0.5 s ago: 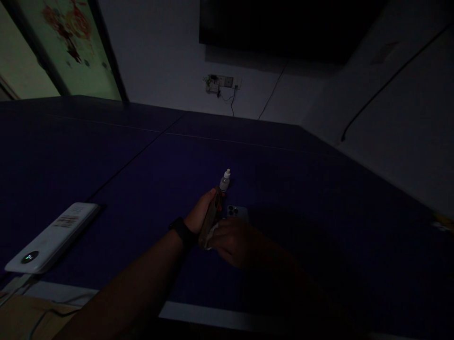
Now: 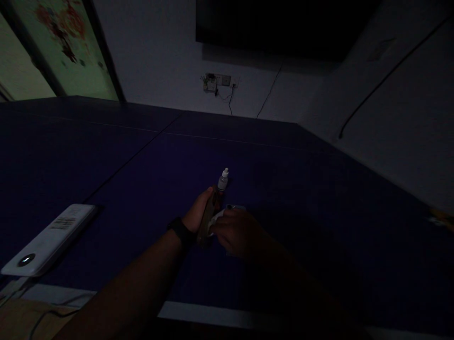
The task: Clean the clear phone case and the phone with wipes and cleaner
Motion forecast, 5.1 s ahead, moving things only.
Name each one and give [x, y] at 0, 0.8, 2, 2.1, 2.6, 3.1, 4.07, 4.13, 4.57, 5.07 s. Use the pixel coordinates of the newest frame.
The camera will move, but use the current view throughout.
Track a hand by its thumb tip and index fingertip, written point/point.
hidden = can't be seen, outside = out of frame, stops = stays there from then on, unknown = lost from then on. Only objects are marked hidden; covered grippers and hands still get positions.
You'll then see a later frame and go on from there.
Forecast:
clear phone case with printed back: [207, 218] [206, 204] [204, 201] [200, 202] [201, 205] [198, 205] [199, 206] [199, 205] [199, 204] [195, 199]
white wipe: [216, 221] [226, 208] [219, 212] [222, 204] [220, 215] [218, 216] [215, 223] [218, 216] [220, 213] [225, 224]
left hand: [215, 185]/[222, 198] [199, 178]/[212, 176] [188, 201]/[209, 174] [184, 204]/[207, 173] [185, 206]/[208, 175] [177, 209]/[203, 175] [174, 213]/[200, 177] [174, 214]/[200, 177] [176, 213]/[201, 177] [172, 192]/[188, 167]
right hand: [215, 236]/[210, 239] [226, 213]/[218, 214] [214, 225]/[211, 229] [218, 221]/[214, 224] [216, 229]/[208, 231] [216, 229]/[206, 228] [211, 232]/[205, 237] [212, 231]/[205, 235] [211, 233]/[207, 238] [223, 204]/[221, 210]

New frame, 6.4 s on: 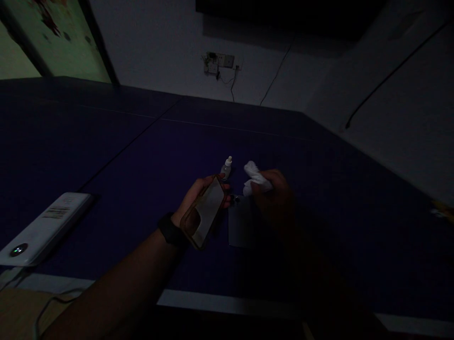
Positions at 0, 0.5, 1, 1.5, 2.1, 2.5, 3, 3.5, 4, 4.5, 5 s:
clear phone case with printed back: [204, 212] [209, 219] [212, 222] [209, 218] [210, 208] [205, 207] [211, 212] [208, 212] stops
white wipe: [255, 178] [228, 193] [228, 196] [225, 197] [224, 195] [217, 208] [225, 196] [221, 206] [220, 206] [221, 210] [217, 216]
left hand: [210, 178]/[224, 180] [220, 184]/[230, 187] [223, 189]/[232, 181] [220, 186]/[228, 177] [217, 177]/[224, 177] [211, 173]/[214, 170] [219, 179]/[225, 173] [219, 179]/[223, 175] [219, 179]/[221, 172] [215, 177]/[217, 171] [214, 177]/[216, 171]
right hand: [249, 181]/[247, 178] [224, 208]/[216, 208] [223, 207]/[217, 209] [224, 211]/[214, 213] [225, 207]/[215, 202] [218, 224]/[205, 222] [223, 210]/[214, 210] [219, 219]/[208, 220] [221, 220]/[210, 220] [216, 221]/[208, 221] [214, 229]/[205, 231]

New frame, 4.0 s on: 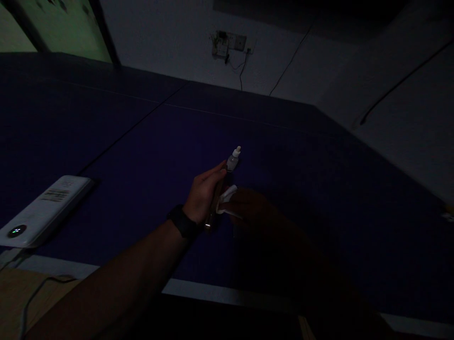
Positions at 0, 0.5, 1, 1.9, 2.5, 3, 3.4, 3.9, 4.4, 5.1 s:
clear phone case with printed back: [214, 200] [213, 199] [213, 200] [215, 206] [212, 203] [206, 185] [216, 180] [217, 185] stops
white wipe: [227, 198] [227, 202] [222, 208] [223, 216] [224, 204] [237, 197] [233, 194] [227, 199] [224, 208] [226, 203]
left hand: [228, 169]/[230, 163] [224, 167]/[225, 161] [223, 167]/[224, 162] [228, 172]/[230, 165] [222, 167]/[223, 160] [204, 157]/[202, 137] [220, 178]/[217, 147] [215, 179]/[224, 160] [215, 195]/[229, 165] [213, 188]/[228, 164]
right hand: [227, 212]/[215, 212] [221, 213]/[213, 212] [219, 221]/[210, 222] [219, 227]/[211, 230] [221, 214]/[212, 214] [238, 193]/[228, 191] [232, 197]/[225, 195] [222, 210]/[219, 209] [220, 214]/[217, 218] [221, 212]/[217, 215]

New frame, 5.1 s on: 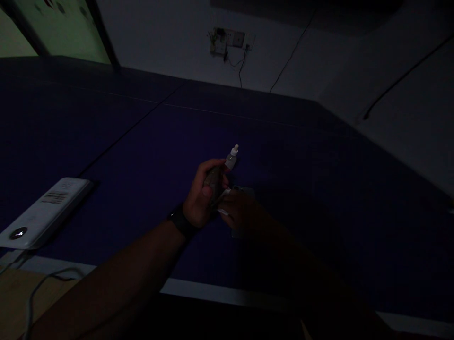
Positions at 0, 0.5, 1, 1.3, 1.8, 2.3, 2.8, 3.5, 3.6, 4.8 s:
clear phone case with printed back: [214, 184] [218, 186] [217, 187] [201, 183] [209, 192] [216, 198] [219, 203] [219, 205] [219, 205] [217, 208]
white wipe: [224, 202] [221, 210] [218, 218] [241, 193] [246, 183] [252, 175] [231, 172] [219, 180] [232, 173] [221, 182]
left hand: [207, 188]/[224, 163] [208, 200]/[227, 167] [213, 193]/[226, 168] [190, 158]/[199, 149] [218, 175]/[220, 179] [214, 168]/[222, 171] [212, 169]/[234, 177] [216, 173]/[237, 172] stops

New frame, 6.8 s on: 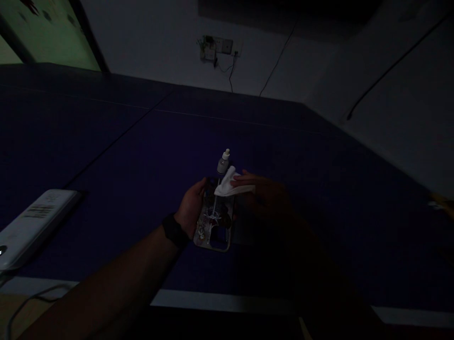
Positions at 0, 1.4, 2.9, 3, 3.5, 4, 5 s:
clear phone case with printed back: [215, 215] [217, 219] [215, 218] [215, 217] [216, 217] [210, 204] [210, 202]
white wipe: [231, 184] [211, 186] [209, 188] [213, 192] [219, 185] [211, 195] [220, 187]
left hand: [210, 180]/[234, 185] [196, 177]/[225, 176] [193, 177]/[225, 174] [194, 177]/[229, 177] [192, 177]/[228, 179] [183, 174]/[216, 171] [182, 170]/[215, 168]
right hand: [240, 195]/[226, 190] [223, 202]/[205, 190] [222, 206]/[203, 196] [225, 208]/[205, 200] [230, 200]/[211, 192] [225, 213]/[204, 204] [233, 204]/[214, 198]

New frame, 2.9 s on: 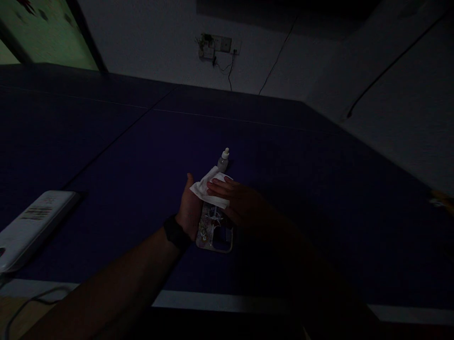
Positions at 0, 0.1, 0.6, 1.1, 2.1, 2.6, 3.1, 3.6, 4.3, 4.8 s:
clear phone case with printed back: [216, 218] [216, 217] [217, 217] [211, 204] [211, 201] [209, 201] [212, 202] [215, 206] stops
white wipe: [210, 188] [213, 192] [220, 185] [212, 194] [221, 187] [214, 187] [218, 189] [210, 201] [206, 203] [212, 202]
left hand: [194, 176]/[226, 173] [194, 177]/[229, 177] [192, 176]/[229, 178] [183, 173]/[216, 171] [182, 170]/[216, 168] [179, 169]/[215, 168] [184, 171]/[219, 170] [188, 172]/[224, 172] stops
right hand: [223, 205]/[203, 196] [226, 208]/[206, 200] [232, 199]/[212, 192] [226, 213]/[205, 203] [234, 204]/[214, 197] [227, 207]/[208, 194] [230, 201]/[212, 193] [223, 217]/[200, 210] [221, 220]/[200, 213] [225, 217]/[205, 211]

